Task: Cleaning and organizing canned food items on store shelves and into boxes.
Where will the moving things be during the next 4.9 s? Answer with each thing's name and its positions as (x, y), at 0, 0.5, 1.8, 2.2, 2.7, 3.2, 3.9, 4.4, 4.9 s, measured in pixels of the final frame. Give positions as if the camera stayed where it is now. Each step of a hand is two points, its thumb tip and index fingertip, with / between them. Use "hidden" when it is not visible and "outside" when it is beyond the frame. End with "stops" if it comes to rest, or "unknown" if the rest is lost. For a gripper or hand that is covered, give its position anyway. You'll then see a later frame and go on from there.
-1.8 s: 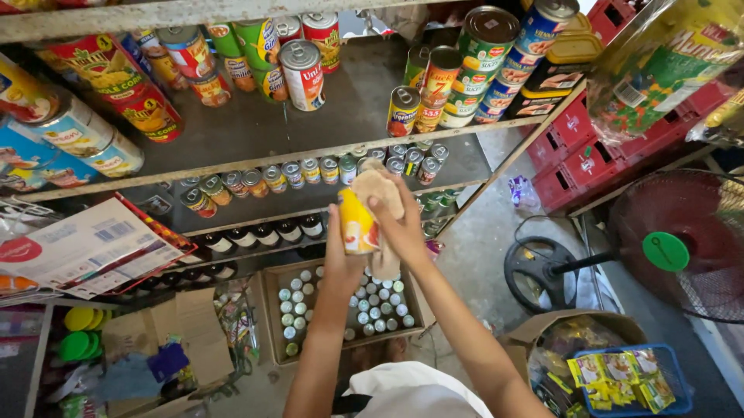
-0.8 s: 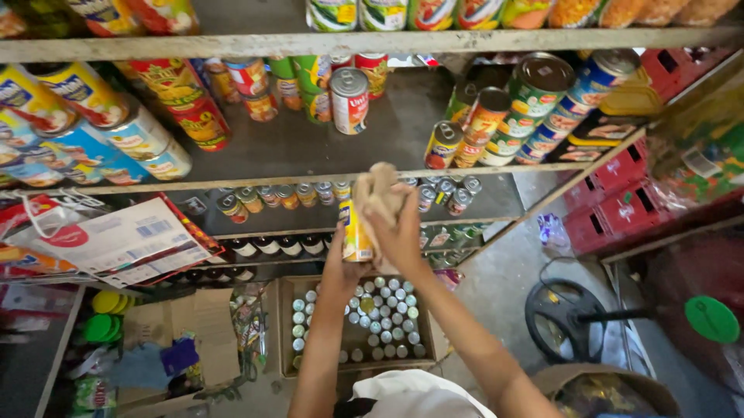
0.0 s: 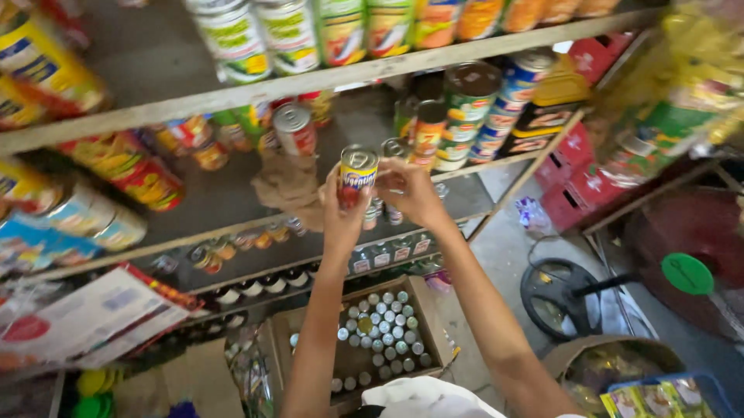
beige cleaning cloth: (288, 188) (288, 188) (288, 188) (288, 188) (288, 188) (288, 188) (288, 188) (289, 177) (370, 207)
yellow Argentina can: (356, 176) (393, 124) (396, 127) (402, 126) stops
yellow Argentina can: hidden hidden outside outside outside (219, 182) (329, 169) stops
yellow Argentina can: (49, 72) (49, 72) (49, 72) (49, 72) (200, 130) (298, 169) (363, 167) stops
left hand: (364, 191)/(337, 166) (404, 136)/(382, 111) (397, 162)/(374, 132) (218, 123)/(216, 117) outside (265, 191)/(168, 171) (350, 174)/(315, 152) (305, 203)/(294, 185) (341, 213)/(360, 210)
right hand: (373, 193)/(369, 167) (417, 163)/(412, 137) (414, 178)/(418, 152) (300, 170)/(283, 146) (30, 78)/(45, 17) (292, 195)/(309, 142) (353, 183)/(371, 156) (360, 215)/(369, 185) (385, 220)/(382, 211)

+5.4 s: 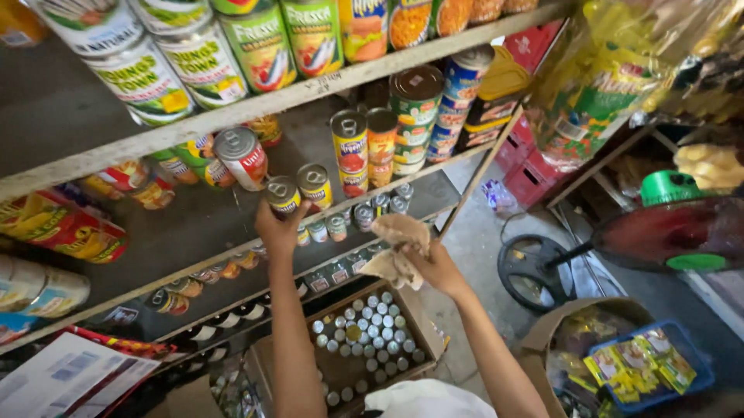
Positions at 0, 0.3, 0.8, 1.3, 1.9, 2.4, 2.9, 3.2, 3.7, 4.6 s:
beige cleaning cloth: (398, 246) (436, 241) (465, 291) (504, 319) (457, 334) (447, 304) (424, 327) (429, 328) (460, 282) (414, 273)
yellow Argentina can: (282, 197) (320, 246) (418, 291) (428, 303) (403, 306) (390, 296) (376, 275) (379, 281) (385, 291) (394, 300)
left hand: (308, 203)/(280, 190) (343, 247)/(308, 237) (429, 296)/(423, 264) (443, 312)/(424, 276) (423, 308)/(402, 282) (410, 297)/(387, 279) (370, 269)/(392, 266) (368, 277)/(394, 270) (364, 269)/(380, 266) (389, 299)/(389, 278)
right hand: (406, 250)/(402, 243) (452, 242)/(432, 243) (439, 286)/(437, 280) (448, 298)/(462, 289) (413, 312)/(446, 303) (432, 276)/(446, 265) (416, 308)/(411, 280) (411, 311)/(416, 281) (464, 275)/(458, 263) (403, 265)/(408, 252)

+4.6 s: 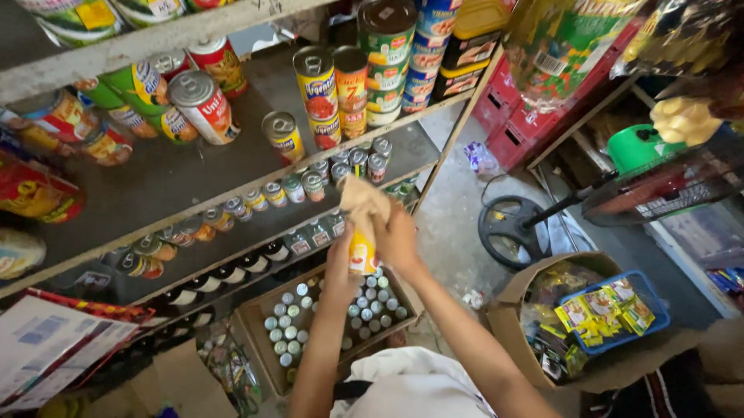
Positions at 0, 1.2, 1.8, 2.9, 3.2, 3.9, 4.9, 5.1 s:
beige cleaning cloth: (365, 202) (343, 187) (338, 182) (321, 181) (317, 181) (339, 227) (320, 182) (332, 203)
yellow Argentina can: (362, 248) (296, 181) (322, 144) (274, 134) (278, 120) (286, 127) (291, 132) (291, 132)
yellow Argentina can: (284, 137) (284, 137) (283, 133) (232, 146) (232, 146) (232, 146) (278, 194) (329, 227)
left hand: (357, 247)/(357, 228) (326, 198)/(305, 172) (297, 146)/(250, 116) (285, 146)/(257, 114) (291, 135)/(267, 107) (303, 144)/(270, 119) (291, 185)/(270, 173) (335, 213)/(315, 193)
right hand: (371, 214)/(376, 201) (328, 206)/(319, 171) (312, 173)/(331, 145) (293, 158)/(296, 128) (311, 177)/(316, 149) (310, 199)/(314, 154) (320, 195)/(331, 145) (322, 216)/(318, 190)

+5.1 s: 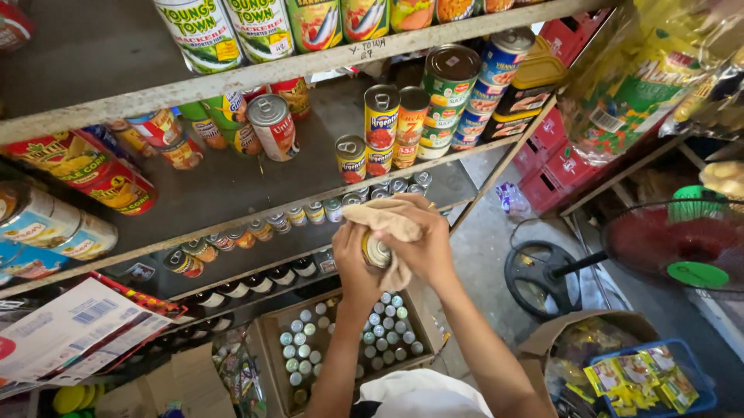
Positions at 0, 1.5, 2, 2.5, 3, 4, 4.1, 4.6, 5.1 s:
beige cleaning cloth: (386, 226) (387, 281) (420, 271) (389, 246) (394, 250) (363, 206) (357, 213) (364, 216) (363, 219)
yellow Argentina can: (377, 248) (354, 272) (357, 271) (393, 281) (377, 271) (330, 143) (328, 127) (342, 119) (340, 122)
left hand: (383, 235)/(367, 215) (339, 261)/(364, 254) (331, 248)/(357, 251) (389, 281)/(391, 259) (362, 260)/(387, 253) (356, 167)/(321, 137) (350, 148)/(317, 120) (360, 138)/(332, 110) (350, 146)/(330, 123)
right hand: (374, 237)/(374, 213) (395, 297)/(389, 279) (428, 282)/(420, 266) (397, 257)/(392, 249) (406, 254)/(400, 235) (359, 190)/(362, 155) (361, 191)/(366, 149) (358, 192)/(367, 137) (353, 190)/(365, 138)

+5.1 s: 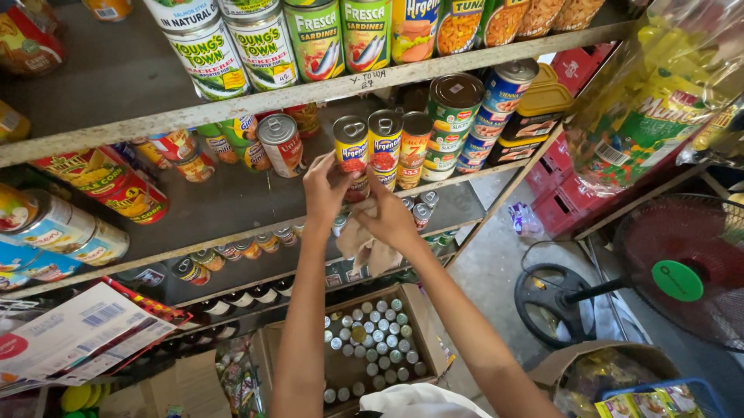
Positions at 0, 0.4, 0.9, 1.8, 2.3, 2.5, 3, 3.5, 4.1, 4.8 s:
beige cleaning cloth: (366, 244) (366, 243) (366, 244) (365, 246) (397, 279) (387, 302) (395, 329) (403, 321) (418, 326) (376, 322)
left hand: (357, 172)/(339, 148) (358, 172)/(338, 152) (357, 179)/(341, 151) (358, 184)/(336, 155) (395, 285)/(388, 273) (386, 298)/(380, 291) (377, 313)/(384, 306) (326, 336)/(339, 332) (327, 369)/(335, 368) (350, 336)/(345, 335)
right hand: (357, 215)/(372, 164) (358, 217)/(373, 165) (356, 218)/(373, 165) (359, 224)/(369, 181) (399, 276)/(403, 261) (395, 298)/(394, 277) (386, 342)/(397, 299) (401, 332)/(411, 296) (418, 329)/(422, 311) (371, 329)/(375, 313)

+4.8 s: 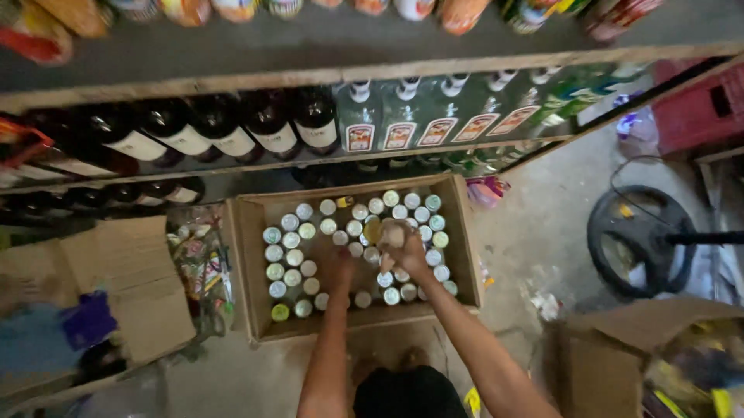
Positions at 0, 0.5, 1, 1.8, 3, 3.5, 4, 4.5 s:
beige cleaning cloth: (392, 237) (368, 218) (361, 234) (382, 237) (389, 237) (418, 225) (384, 217) (383, 221)
yellow Argentina can: hidden hidden hidden (366, 247) (364, 210) (366, 212) (367, 216) (365, 206)
left hand: (344, 245)/(337, 241) (357, 222)/(354, 207) (358, 236)/(354, 222) (376, 242)/(364, 237) (349, 204)/(373, 199) (345, 192)/(366, 196) (354, 187)/(376, 184) (360, 191)/(370, 189)
right hand: (382, 245)/(392, 222) (367, 235)/(368, 205) (360, 242)/(356, 220) (374, 247)/(376, 216) (399, 245)/(393, 236) (420, 233)/(418, 217) (382, 226)/(386, 202) (387, 230)/(390, 207)

